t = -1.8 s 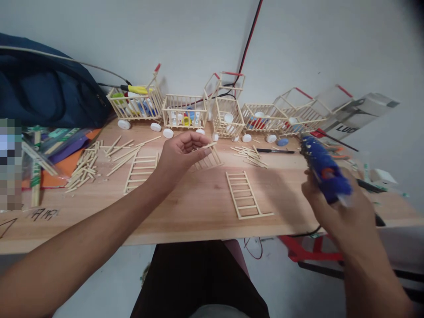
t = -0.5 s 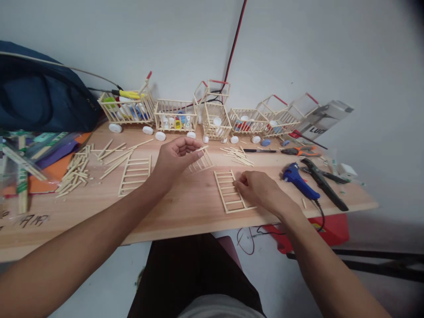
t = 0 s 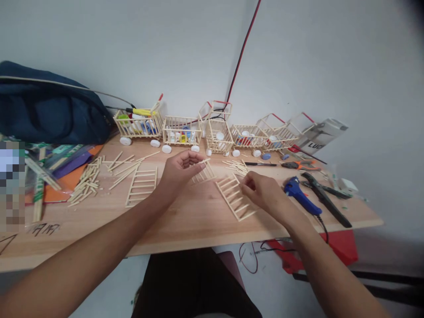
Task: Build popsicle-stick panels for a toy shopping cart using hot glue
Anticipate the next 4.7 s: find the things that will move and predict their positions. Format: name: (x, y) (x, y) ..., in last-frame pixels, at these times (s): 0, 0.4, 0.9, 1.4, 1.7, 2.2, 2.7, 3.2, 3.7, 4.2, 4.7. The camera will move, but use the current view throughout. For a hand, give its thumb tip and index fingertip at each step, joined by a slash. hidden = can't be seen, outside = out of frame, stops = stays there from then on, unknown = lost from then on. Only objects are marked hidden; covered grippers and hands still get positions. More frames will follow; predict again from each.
long ladder-like stick panel: (235, 198) (241, 194) (244, 198) (252, 198) (254, 196) (258, 190) (251, 190) stops
small stick panel: (203, 171) (203, 171) (203, 172) (205, 174) (207, 174) (222, 174) (223, 176) (225, 177) stops
left hand: (209, 166)/(202, 161) (208, 166)/(203, 161) (208, 166)/(204, 161) (210, 168)/(204, 164) (213, 168)/(209, 164) (225, 170)/(224, 168) (225, 173)/(228, 171) (226, 176)/(229, 174) (228, 177)/(231, 176) (230, 176)/(232, 175) (232, 176)/(232, 177)
right hand: (245, 187)/(244, 188) (249, 187)/(249, 190) (239, 194)/(235, 189) (238, 187)/(237, 189) (236, 183)/(238, 187) (244, 174)/(245, 179) (241, 174)/(242, 179) (240, 175)/(243, 180) stops

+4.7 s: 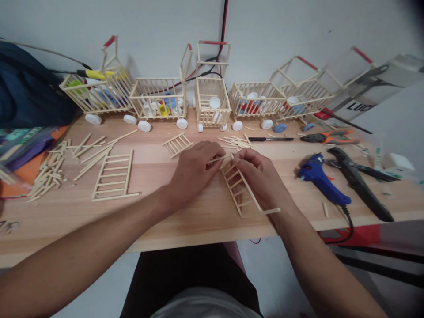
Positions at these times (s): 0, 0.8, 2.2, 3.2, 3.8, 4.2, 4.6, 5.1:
left hand: (222, 160)/(223, 161) (223, 160)/(224, 161) (225, 160)/(223, 163) (218, 160)/(222, 160) (220, 160)/(229, 154) (215, 159)/(223, 151) (216, 159)/(219, 163) (215, 158)/(217, 164)
right hand: (232, 161)/(237, 165) (233, 161)/(237, 166) (235, 161)/(238, 167) (280, 188)/(250, 165) (254, 195)/(247, 172) stops

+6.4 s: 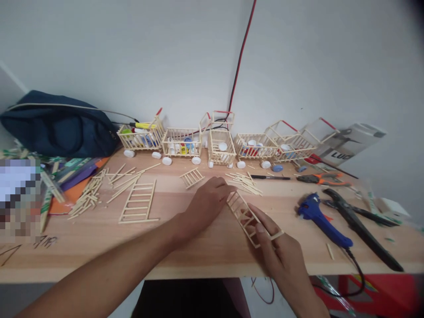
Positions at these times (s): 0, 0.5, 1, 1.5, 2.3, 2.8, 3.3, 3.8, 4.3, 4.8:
left hand: (229, 193)/(238, 194) (227, 193)/(233, 195) (228, 193)/(234, 194) (227, 192)/(233, 193) (222, 191)/(227, 192) (223, 190)/(228, 192) (222, 191)/(230, 182) (227, 191)/(233, 191) stops
right hand: (258, 228)/(249, 207) (255, 224)/(247, 204) (249, 221)/(243, 205) (249, 218)/(242, 202) (249, 217)/(242, 201) (249, 218)/(242, 202) (246, 217)/(243, 200) (245, 217)/(240, 200) stops

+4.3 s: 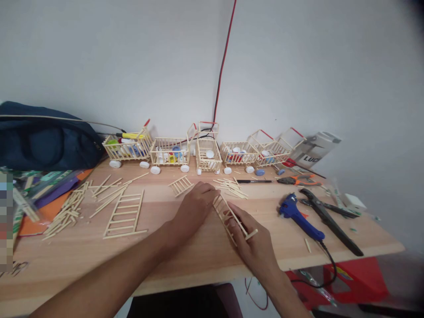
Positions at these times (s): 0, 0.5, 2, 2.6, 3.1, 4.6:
right hand: (233, 222)/(227, 205) (231, 222)/(226, 203) (235, 201)/(227, 192) (222, 200)/(220, 198) (221, 199)/(219, 197) (220, 205)/(222, 204)

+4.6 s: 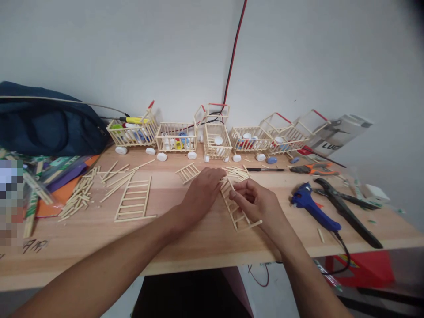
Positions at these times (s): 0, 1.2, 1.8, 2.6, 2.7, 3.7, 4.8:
left hand: (220, 182)/(226, 180) (213, 188)/(220, 170) (213, 188)/(218, 178) (213, 187)/(217, 179) (213, 187)/(217, 179) (214, 187)/(219, 180) (217, 186)/(219, 181)
right hand: (230, 192)/(231, 192) (234, 191)/(238, 197) (234, 192)/(240, 199) (238, 187)/(240, 201) (240, 186)/(239, 198) (235, 191)/(236, 193) (237, 192)/(239, 197)

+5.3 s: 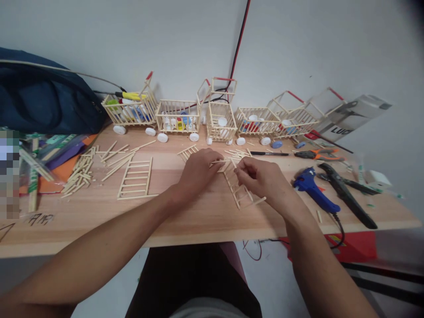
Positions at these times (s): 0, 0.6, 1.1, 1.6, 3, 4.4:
left hand: (223, 162)/(222, 163) (224, 162)/(222, 163) (222, 161)/(222, 162) (225, 160)/(223, 162) (226, 161)/(228, 161) (224, 158)/(233, 150)

